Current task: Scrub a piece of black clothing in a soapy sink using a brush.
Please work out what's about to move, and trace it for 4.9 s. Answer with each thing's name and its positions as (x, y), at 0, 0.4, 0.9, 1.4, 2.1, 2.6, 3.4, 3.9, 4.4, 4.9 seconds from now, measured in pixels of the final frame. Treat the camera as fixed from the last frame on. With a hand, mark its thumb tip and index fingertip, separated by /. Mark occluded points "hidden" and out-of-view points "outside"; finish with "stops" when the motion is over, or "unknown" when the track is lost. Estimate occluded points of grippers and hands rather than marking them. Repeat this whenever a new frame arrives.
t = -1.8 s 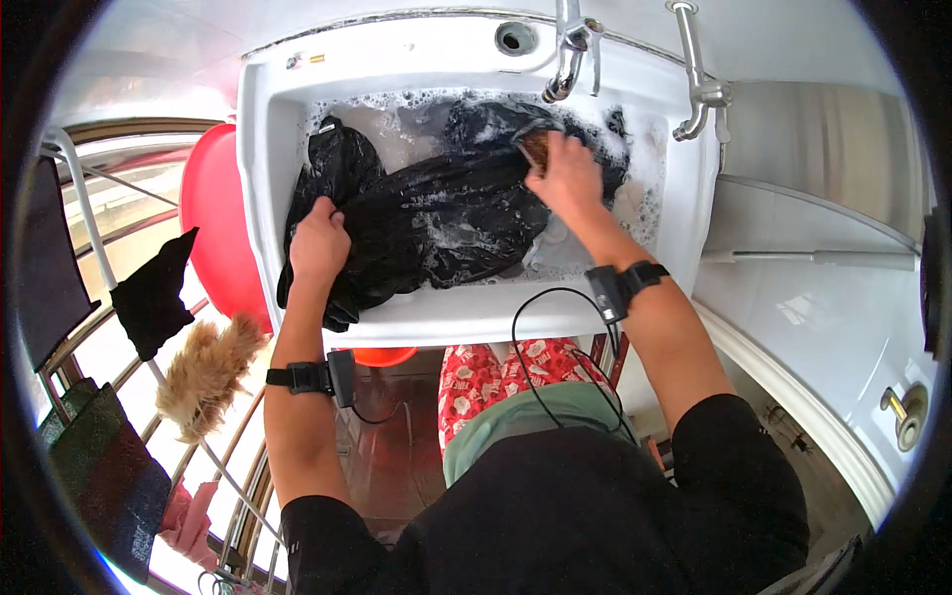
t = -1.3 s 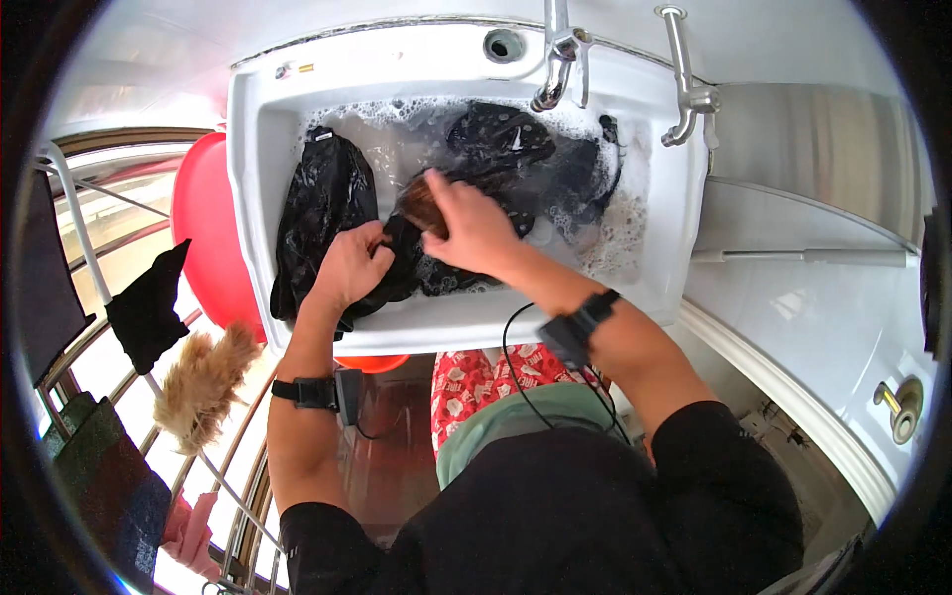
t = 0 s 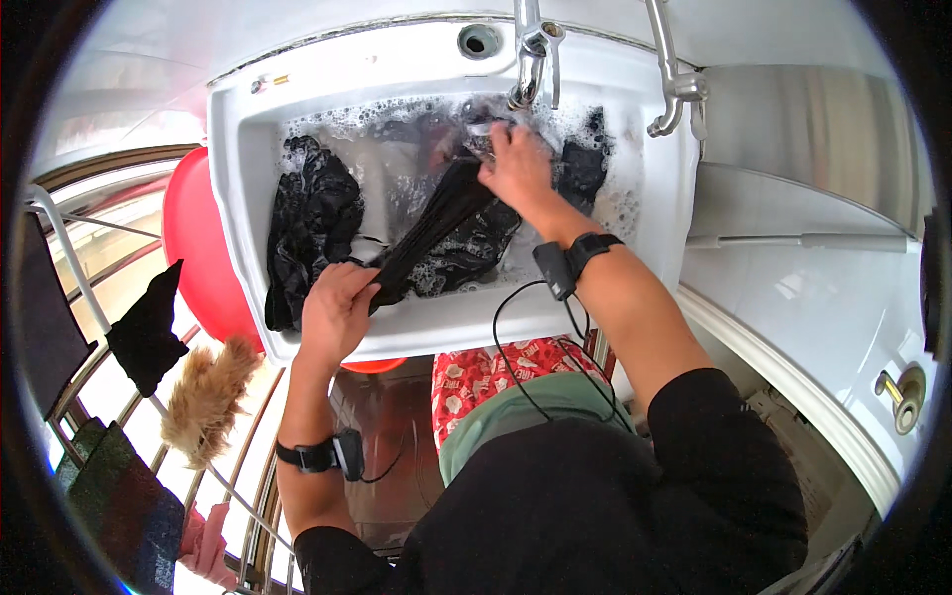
black trousers: (431, 231) (444, 224) (440, 216) (440, 216) (414, 225) (478, 186) (476, 195) (557, 130) (475, 185) (468, 180)
brown scrubbing brush: (483, 144) (605, 159) (644, 154) (673, 77) (688, 95) stops
left hand: (371, 285)/(372, 275) (375, 290)/(374, 273) (284, 281)/(262, 260) (283, 278)/(261, 263) (283, 275)/(278, 270) (478, 359)/(488, 350) (354, 339)/(343, 311) unknown
right hand: (488, 169)/(498, 124) (594, 177)/(626, 143) (620, 152)/(650, 140) (668, 66)/(678, 88) (483, 271)/(484, 251) (471, 258)/(454, 200) (670, 230)/(653, 168) unknown

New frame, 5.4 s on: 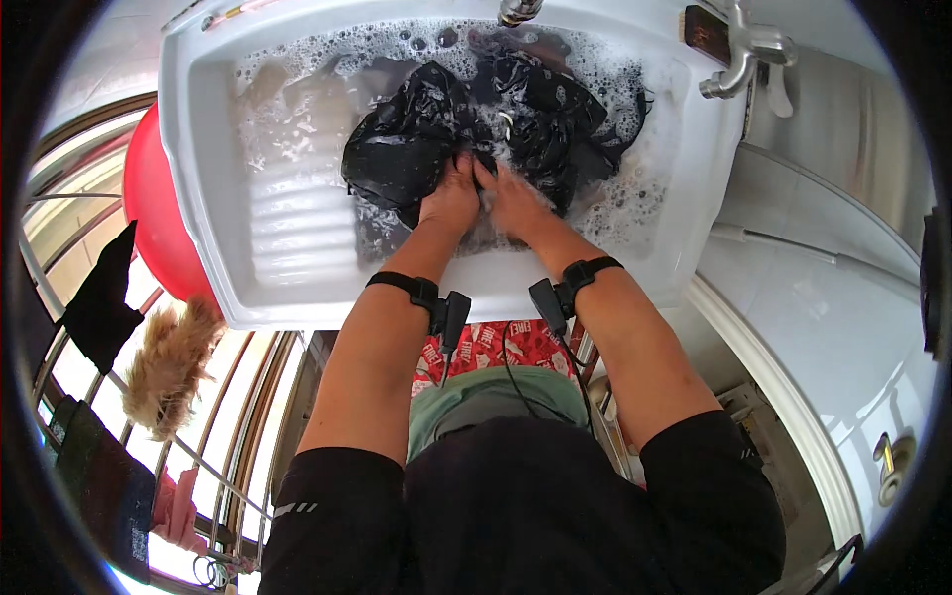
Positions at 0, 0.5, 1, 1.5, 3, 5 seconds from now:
black trousers: (476, 134) (451, 127) (492, 72) outside (462, 139) (484, 128)
left hand: (464, 188)/(459, 146) (401, 194)/(417, 167) (73, 378)/(74, 218) unknown
right hand: (487, 198)/(470, 164) (497, 177)/(487, 146) unknown

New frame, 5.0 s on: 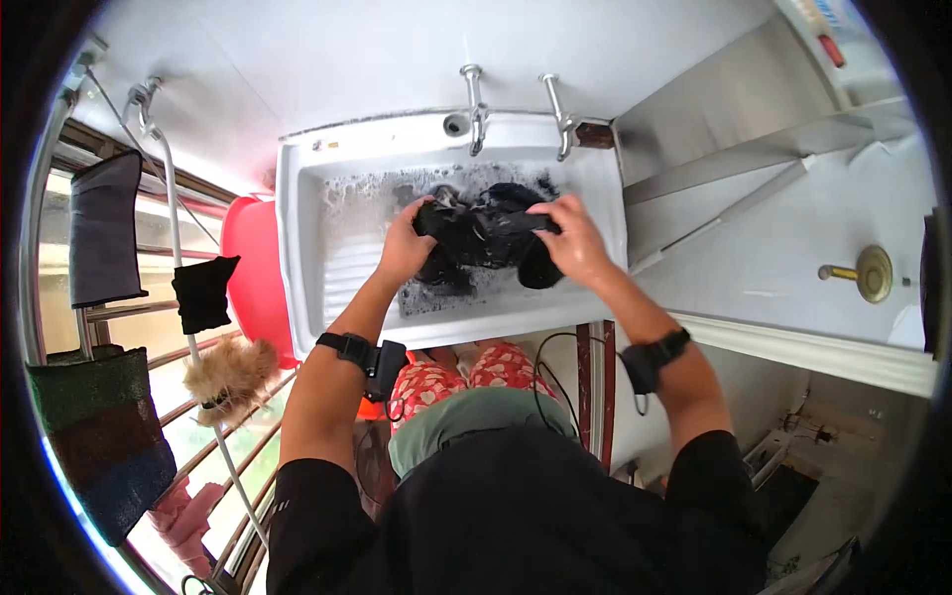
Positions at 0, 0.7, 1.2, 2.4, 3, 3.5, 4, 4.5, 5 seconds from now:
black trousers: (485, 235) (427, 269) (455, 238) (468, 226) (460, 251) (456, 267) (478, 237) (489, 179) (376, 173)
left hand: (433, 241)/(430, 200) (441, 291)/(429, 273) (445, 258)/(453, 245) (433, 229)/(439, 186) (459, 258)/(455, 237) (464, 237)/(463, 230) (465, 227)/(478, 199) (496, 134)/(530, 92) (240, 225)/(228, 192)
right hand: (537, 234)/(532, 213) (477, 295)/(468, 287) (502, 268)/(489, 246) (493, 235)/(493, 194) (482, 289)/(483, 255) (496, 311)/(495, 305) (494, 260)/(492, 227) (447, 235)/(481, 164) (446, 142)/(455, 115)

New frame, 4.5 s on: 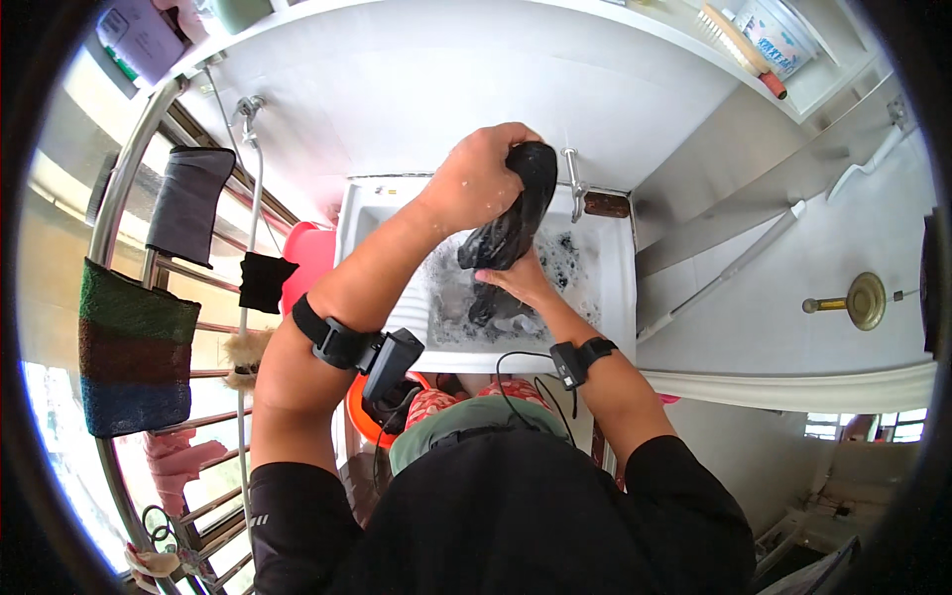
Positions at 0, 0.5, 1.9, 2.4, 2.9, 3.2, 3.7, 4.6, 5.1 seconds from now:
black trousers: (513, 223) (428, 209) (409, 222) (387, 242) (408, 256) (415, 253) (420, 255) (443, 257) (454, 244)
left hand: (511, 180)/(537, 152) (316, 223)/(312, 197) (353, 173)/(389, 160) (373, 211)/(375, 195) (342, 215)/(368, 200) (341, 212)/(372, 202) (344, 215)/(372, 206) (393, 212)/(409, 210) (370, 212)/(414, 198)
right hand: (478, 271)/(514, 218) (486, 195)/(494, 174) (452, 253)/(413, 270) (438, 253)/(394, 268) (472, 250)/(451, 252) (471, 242)/(450, 243) (471, 261)/(455, 259) (480, 262)/(464, 256) (502, 245)/(472, 245)

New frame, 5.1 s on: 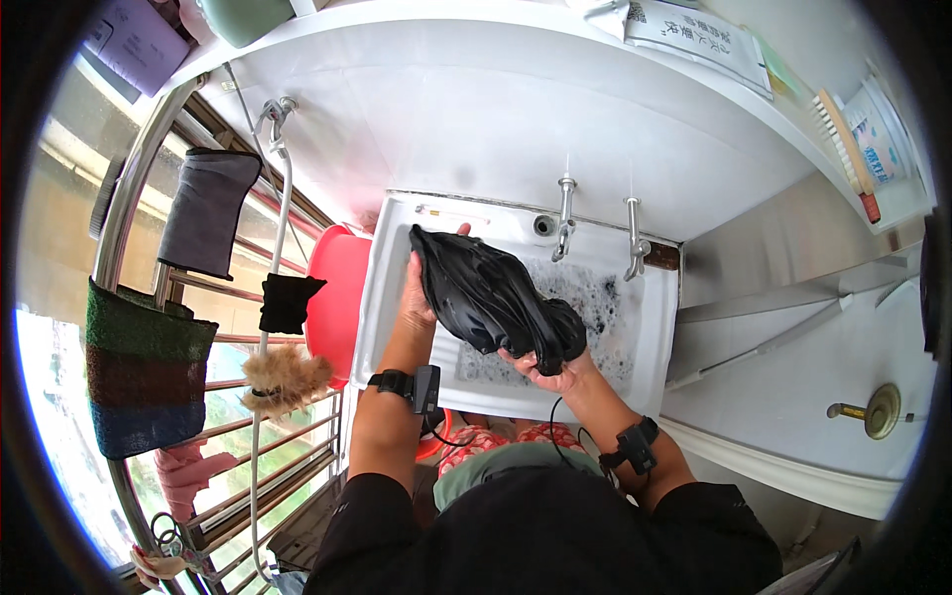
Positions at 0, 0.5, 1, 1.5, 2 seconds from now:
left hand: (400, 251)/(448, 235) (445, 250)/(439, 247) (442, 280)/(453, 232) (482, 242)/(463, 218) (476, 258)/(436, 242)
right hand: (543, 307)/(511, 304) (506, 325)/(503, 297) (569, 286)/(524, 304) (533, 337)/(499, 320) (474, 327)/(489, 312)

